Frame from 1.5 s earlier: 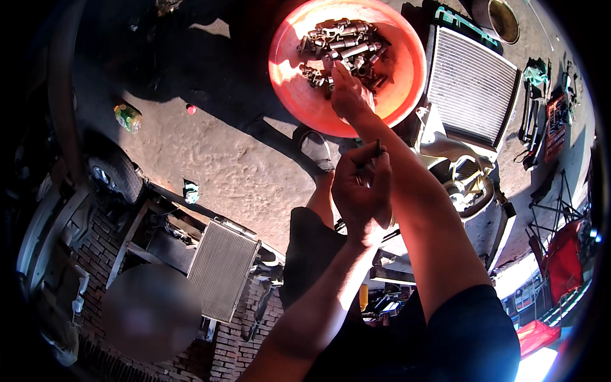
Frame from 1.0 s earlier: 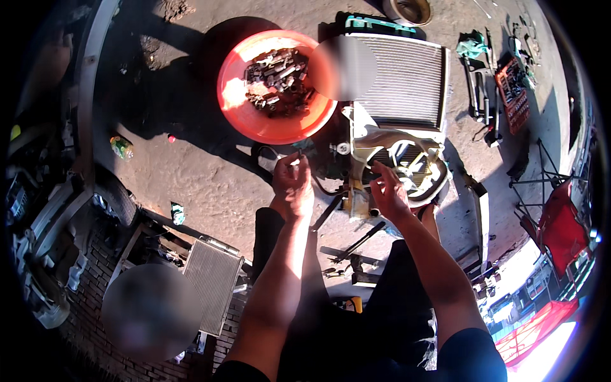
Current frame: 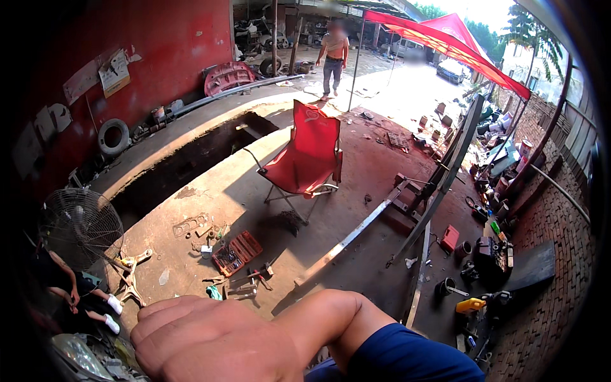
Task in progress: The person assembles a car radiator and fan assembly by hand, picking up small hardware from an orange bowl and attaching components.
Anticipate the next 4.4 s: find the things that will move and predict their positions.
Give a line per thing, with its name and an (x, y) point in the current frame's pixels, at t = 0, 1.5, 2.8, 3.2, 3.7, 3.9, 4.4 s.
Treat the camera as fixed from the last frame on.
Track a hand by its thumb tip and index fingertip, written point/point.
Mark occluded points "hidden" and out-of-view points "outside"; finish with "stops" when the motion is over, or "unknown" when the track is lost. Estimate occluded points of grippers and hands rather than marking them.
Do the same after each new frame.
left hand: (239, 360)/(233, 360) outside outside outside outside outside (254, 376)/(252, 372)
right hand: outside outside/(248, 375) (326, 296)/(328, 290) (328, 307)/(328, 302) (336, 299)/(335, 296) (324, 305)/(325, 301) (257, 376)/(252, 369)

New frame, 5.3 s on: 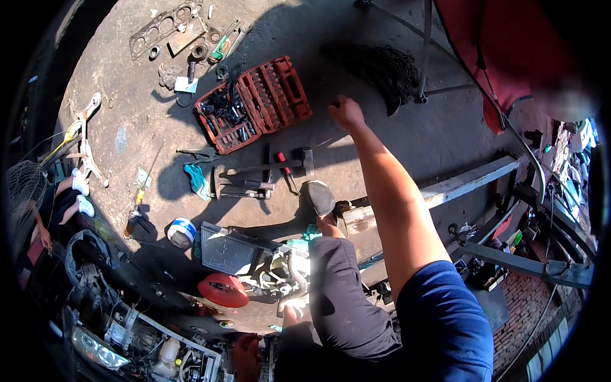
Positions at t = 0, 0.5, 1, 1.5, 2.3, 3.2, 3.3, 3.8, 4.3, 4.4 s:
left hand: (255, 340)/(253, 337) (279, 344)/(276, 341) (276, 350)/(274, 346) outside outside outside outside outside outside outside
right hand: (329, 106)/(334, 103) (333, 58)/(339, 57) (355, 223)/(356, 217) outside outside outside outside outside outside outside

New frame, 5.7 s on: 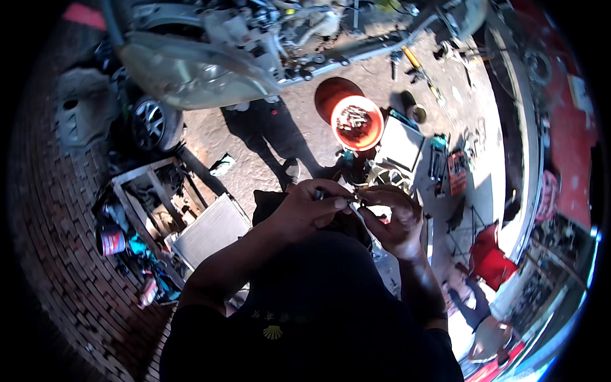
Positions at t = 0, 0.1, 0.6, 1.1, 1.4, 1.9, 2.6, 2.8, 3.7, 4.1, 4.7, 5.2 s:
silver metal socket: (318, 194) (335, 189) (410, 211) (417, 204) (407, 196) (392, 185) (374, 173) (382, 188) (372, 169) (373, 180) (373, 191) (373, 200)
small metal bolt: (351, 200) (366, 202) (427, 228) (427, 216) (412, 192) (383, 156) (380, 184) (384, 197) (406, 206) (406, 197) (406, 188) (406, 183)
small dark nut: (356, 192) (372, 200) (428, 228) (408, 192) (397, 176) (384, 157) hidden hidden hidden hidden hidden hidden
left hand: (342, 203)/(350, 199) (355, 198)/(363, 196) (418, 226)/(420, 224) (422, 212)/(423, 211) (411, 187)/(411, 191) (378, 153)/(380, 157) (379, 182)/(377, 183) (385, 195)/(383, 194) (373, 173)/(371, 173) (373, 186)/(371, 183) (367, 209)/(368, 207) (371, 201)/(375, 199)
right hand: (363, 208)/(370, 195) (389, 212)/(403, 196) (425, 235)/(441, 230) (427, 219)/(435, 213) (412, 197)/(417, 190) (384, 158)/(389, 153) (381, 188)/(382, 186) (384, 200)/(385, 199) (407, 209)/(405, 210) (411, 203)/(410, 206) (410, 201)/(409, 203) (406, 184)/(406, 186)

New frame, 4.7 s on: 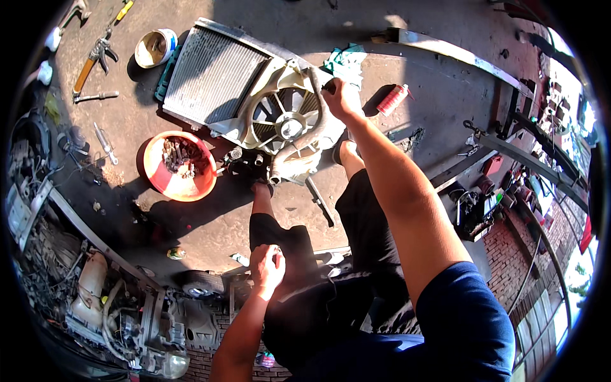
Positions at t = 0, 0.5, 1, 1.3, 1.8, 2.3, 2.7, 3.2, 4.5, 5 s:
silver metal socket: (248, 259) (263, 257) (259, 253) (259, 254) (262, 253) (262, 253) stops
small metal bolt: (286, 103) (292, 64) (292, 63) (293, 65) (294, 63) (294, 62) (301, 61) (302, 61) (295, 63) (290, 64)
left hand: (280, 254)/(277, 252) (265, 258)/(264, 252) (261, 255)/(260, 249) (261, 256)/(261, 249) (264, 256)/(263, 249) (264, 253)/(262, 248) (266, 254)/(263, 247) (264, 253)/(262, 249) (267, 253)/(265, 248) (268, 253)/(267, 248)
right hand: (323, 91)/(328, 88) (292, 67)/(298, 63) (295, 63)/(300, 63) (295, 67)/(301, 65) (291, 58)/(297, 62) (293, 63)/(302, 60) (298, 63)/(307, 63) (304, 63)/(310, 61) (300, 63)/(304, 66) (296, 64)/(302, 67)

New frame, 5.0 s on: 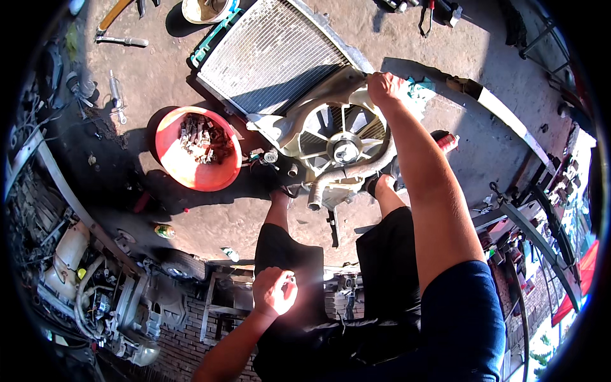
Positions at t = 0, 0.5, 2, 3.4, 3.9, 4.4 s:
silver metal socket: (290, 279) (293, 277) (343, 73) (346, 75) (352, 74) (347, 80)
left hand: (291, 281)/(292, 277) (291, 278)/(293, 274) (348, 72)/(347, 80) (342, 72)/(347, 85) (359, 72)/(344, 72) (345, 74)/(349, 89)
right hand: (373, 79)/(376, 83) (370, 79)/(375, 83) (434, 184)/(428, 192) (440, 172)/(432, 183) (436, 172)/(427, 183) (430, 171)/(423, 181)

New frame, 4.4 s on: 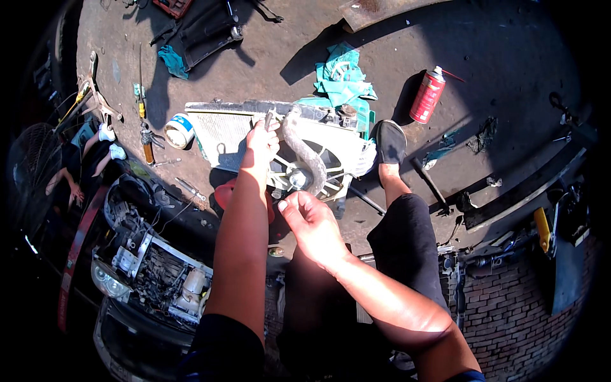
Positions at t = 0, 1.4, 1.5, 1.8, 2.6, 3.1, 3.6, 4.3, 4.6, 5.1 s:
car radiator with fan shroud and hose: (280, 148) (280, 148) (280, 148) (280, 148) (280, 148) (280, 148) (265, 149) (257, 177) (257, 188) (254, 187)
silver metal socket: (268, 120) (264, 119) (263, 119) (265, 117) (289, 149) (312, 182) (275, 192) (266, 212) (259, 205) (255, 202)
left hand: (264, 117)/(276, 125) (261, 114)/(270, 120) (262, 114)/(271, 122) (268, 118)/(271, 128) (269, 116)/(263, 123) (303, 162)/(320, 166) (255, 96)/(252, 103) (237, 178)/(235, 164) (239, 195)/(235, 182) (237, 193)/(233, 181)
right hand: (284, 205)/(285, 215) (277, 204)/(284, 219) (277, 204)/(284, 219) (279, 206)/(286, 220) (280, 206)/(284, 218) (302, 185)/(298, 186) (274, 203)/(275, 205) (264, 223)/(265, 222) (255, 215)/(254, 213) (252, 207)/(256, 208)

